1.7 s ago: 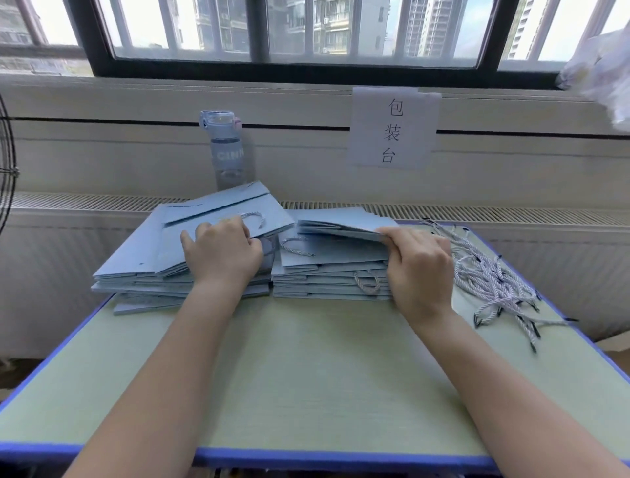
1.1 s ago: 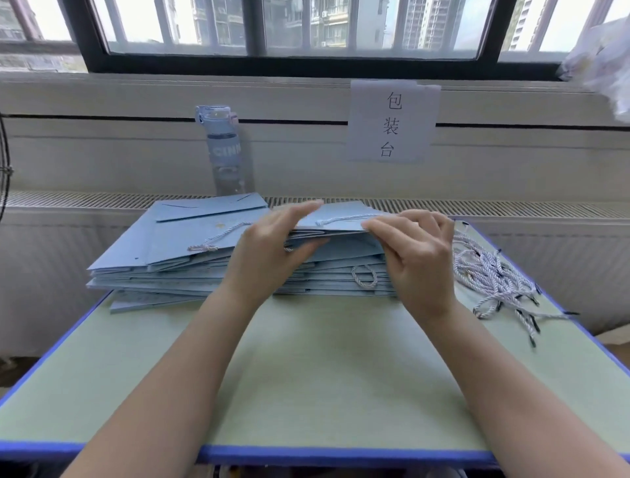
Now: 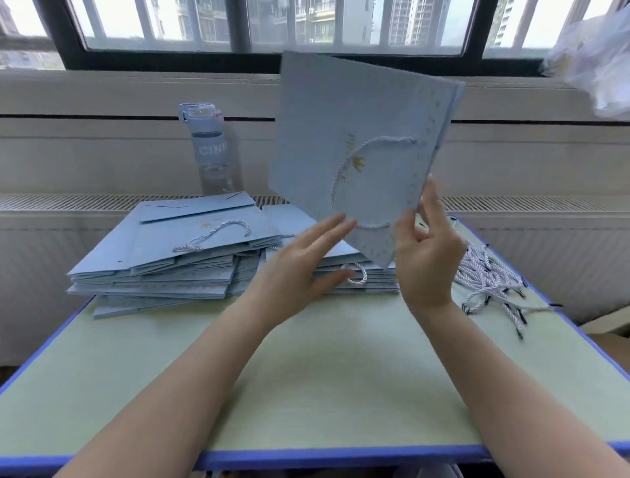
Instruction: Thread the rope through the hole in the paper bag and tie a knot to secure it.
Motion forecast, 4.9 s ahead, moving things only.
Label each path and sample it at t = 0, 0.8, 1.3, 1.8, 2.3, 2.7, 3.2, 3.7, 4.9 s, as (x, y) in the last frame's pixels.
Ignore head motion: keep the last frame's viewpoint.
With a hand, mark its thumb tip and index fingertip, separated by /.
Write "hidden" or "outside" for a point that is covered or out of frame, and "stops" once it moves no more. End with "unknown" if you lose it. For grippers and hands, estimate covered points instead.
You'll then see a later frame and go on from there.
light blue paper bag: (359, 153) (337, 232) (339, 230) (334, 225) (334, 225) (334, 225) (334, 225) (334, 225) (349, 242)
white braided rope with black tips: hidden hidden (439, 231) (341, 230) (355, 212) (398, 242) (394, 231) (395, 233) (411, 247)
left hand: (353, 268)/(350, 213) (315, 264)/(309, 244) (315, 262)/(313, 242) (332, 246)/(333, 245) (288, 221)/(304, 210) (332, 252)/(336, 210) (332, 249)/(332, 242) (324, 247)/(326, 245) (334, 276)/(327, 271)
right hand: (411, 205)/(427, 173) (412, 230)/(404, 221) (450, 233)/(444, 234) (357, 227)/(348, 222) (423, 205)/(419, 203) (330, 257)/(315, 248) (341, 240)/(333, 238) (334, 246)/(326, 236) (339, 263)/(330, 263)

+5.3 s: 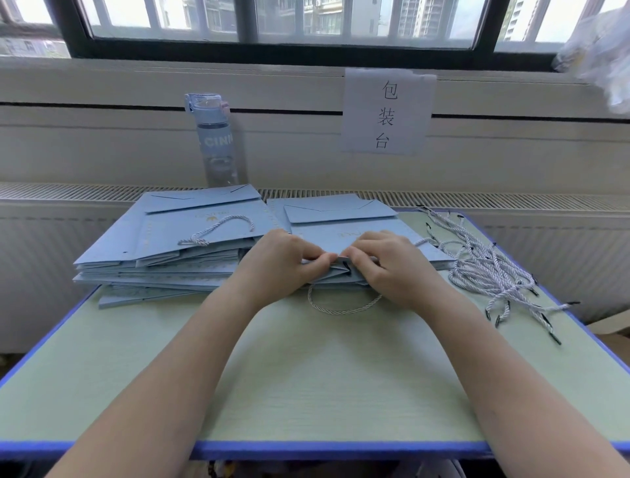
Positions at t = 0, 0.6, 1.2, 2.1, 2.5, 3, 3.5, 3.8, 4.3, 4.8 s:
light blue paper bag: (354, 232) (359, 217) (359, 221) (347, 220) (352, 229) (340, 229) (340, 219) (333, 228) stops
white braided rope with black tips: (418, 242) (394, 211) (387, 211) (377, 221) (385, 231) (360, 243) (347, 220) (349, 241) (319, 208) (310, 227)
left hand: (332, 252)/(319, 271) (320, 227)/(323, 238) (331, 239)/(331, 226) (318, 238)/(320, 231) (333, 258)/(326, 253) (316, 242)/(314, 242) (274, 213)/(280, 210) (277, 214)/(279, 208) (290, 201)/(296, 190) (263, 218)/(278, 216)
right hand: (349, 248)/(338, 263) (343, 243)/(343, 235) (347, 240)/(349, 267) (360, 223)/(363, 244) (367, 256)/(331, 247) (374, 240)/(379, 244) (405, 217)/(402, 212) (401, 208)/(395, 199) (371, 224)/(366, 212) (366, 233)/(368, 240)

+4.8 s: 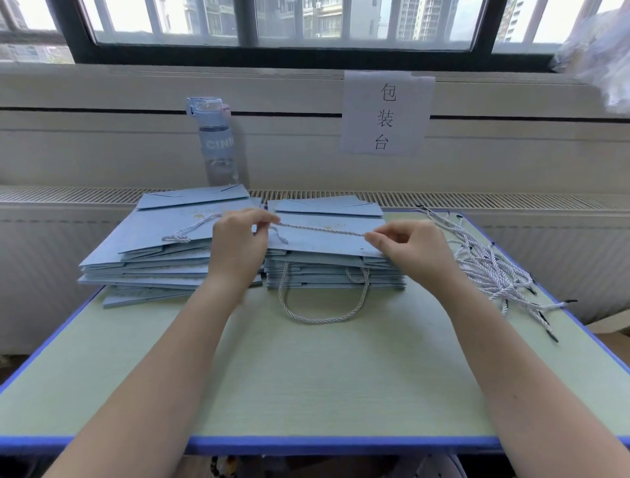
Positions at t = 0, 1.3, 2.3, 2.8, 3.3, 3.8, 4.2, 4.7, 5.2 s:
light blue paper bag: (330, 228) (318, 231) (318, 224) (323, 223) (328, 226) (332, 226) (333, 226) (336, 223) (335, 211)
white braided rope with black tips: (310, 228) (309, 230) (318, 231) (347, 244) (335, 231) (377, 215) (335, 233) (335, 233) (327, 205)
left hand: (263, 219)/(278, 217) (341, 247)/(336, 251) (350, 258)/(335, 254) (332, 248)/(327, 245) (313, 238)/(313, 237) (312, 237)/(314, 237) (324, 251)/(320, 246) (319, 244)/(314, 236) (299, 215)/(282, 172)
right hand: (365, 233)/(367, 240) (363, 238)/(358, 243) (351, 235)/(347, 243) (362, 229)/(358, 233) (360, 237)/(356, 224) (402, 213)/(396, 209) (338, 255)/(339, 231) (360, 259)/(348, 242) (379, 212)/(364, 209)

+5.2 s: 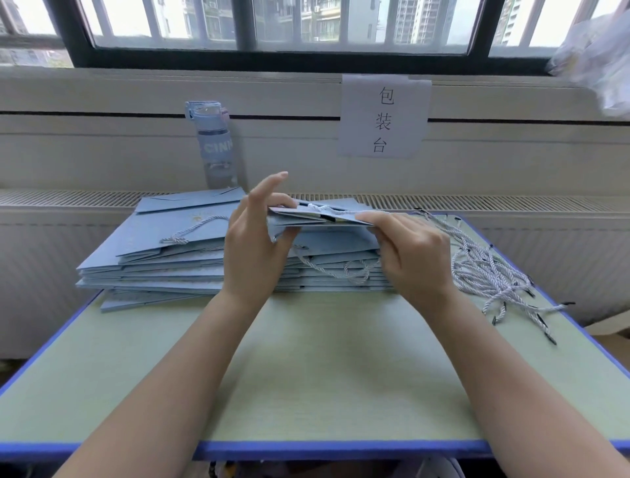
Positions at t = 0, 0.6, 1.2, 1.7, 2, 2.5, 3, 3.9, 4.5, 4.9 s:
light blue paper bag: (333, 214) (344, 172) (375, 206) (365, 209) (360, 209) (326, 227) stops
light blue paper bag: (189, 221) (189, 221) (189, 221) (189, 221) (189, 221) (189, 221) (189, 221) (188, 225) (290, 221) (323, 211)
white braided rope with black tips: (325, 208) (355, 203) (380, 198) (391, 188) (397, 191) (326, 228) (317, 226) stops
left hand: (297, 219)/(279, 176) (292, 212)/(276, 191) (338, 249)/(326, 205) (319, 231)/(316, 204) (297, 227)/(294, 212) (263, 237)/(273, 220) (243, 247)/(235, 221) (246, 234)/(239, 221) (329, 240)/(328, 213) (290, 212)/(280, 202)
right hand: (377, 215)/(361, 212) (404, 197)/(404, 175) (431, 217)/(422, 185) (406, 198)/(400, 197) (410, 197)/(405, 194) (360, 247)/(360, 245) (336, 263)/(331, 239) (334, 265)/(331, 237) (350, 235)/(352, 194) (380, 219)/(377, 209)

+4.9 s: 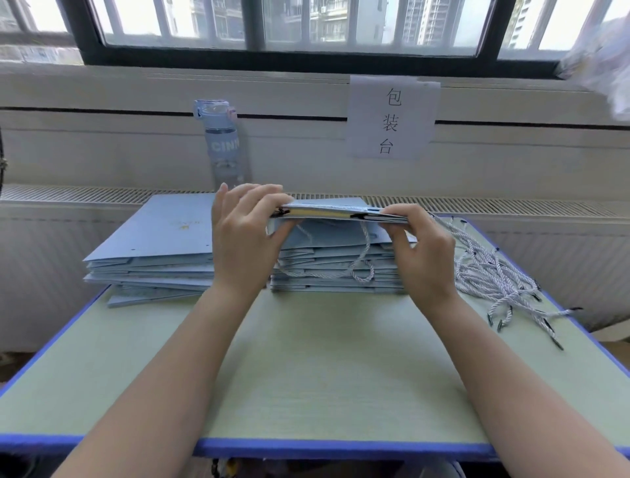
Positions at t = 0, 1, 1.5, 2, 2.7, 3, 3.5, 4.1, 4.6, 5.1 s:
light blue paper bag: (335, 211) (372, 166) (379, 179) (371, 184) (379, 220) (377, 217) (374, 220) (350, 209) (324, 218) (325, 219)
left hand: (297, 211)/(287, 201) (315, 231)/(286, 181) (379, 272)/(392, 234) (348, 246)/(345, 214) (358, 244)/(360, 219) (331, 239)/(312, 191) (340, 247)/(325, 192) (294, 213)/(297, 203) (240, 241)/(263, 205) (258, 258)/(237, 236)
right hand: (387, 220)/(384, 210) (419, 197)/(420, 184) (417, 197)/(405, 209) (388, 205)/(392, 196) (360, 233)/(353, 231) (379, 213)/(375, 210) (372, 217)/(372, 209) (409, 214)/(414, 197) (394, 248)/(377, 229) (384, 247)/(373, 230)

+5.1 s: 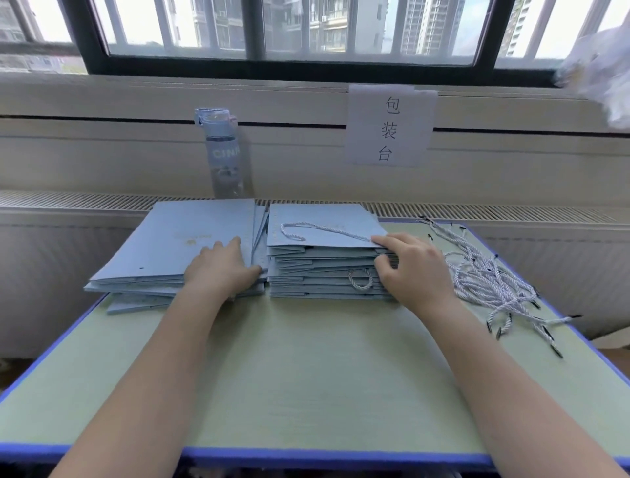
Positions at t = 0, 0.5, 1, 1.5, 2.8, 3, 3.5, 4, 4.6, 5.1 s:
light blue paper bag: (182, 238) (186, 217) (285, 236) (331, 220) (338, 226) (341, 227) (360, 234) (358, 235) (358, 235) (348, 233)
white braided rope with black tips: hidden hidden hidden hidden (441, 233) (421, 221) (367, 258) (370, 259) (370, 255) (331, 242)
left hand: (258, 264)/(237, 243) (227, 197)/(221, 191) (344, 258)/(329, 254) (322, 240)/(327, 227) (307, 238)/(306, 244) (329, 250)/(316, 250) (343, 282)/(335, 265) (332, 266)/(319, 282) (332, 251)/(338, 250) (310, 229)/(318, 231)
right hand: (382, 253)/(372, 237) (383, 254)/(374, 236) (360, 261)/(346, 244) (418, 212)/(412, 202) (454, 242)/(453, 241) (446, 224)/(429, 201) (364, 263)/(346, 264) (353, 258)/(344, 245) (358, 243)/(346, 244) (381, 229)/(365, 210)

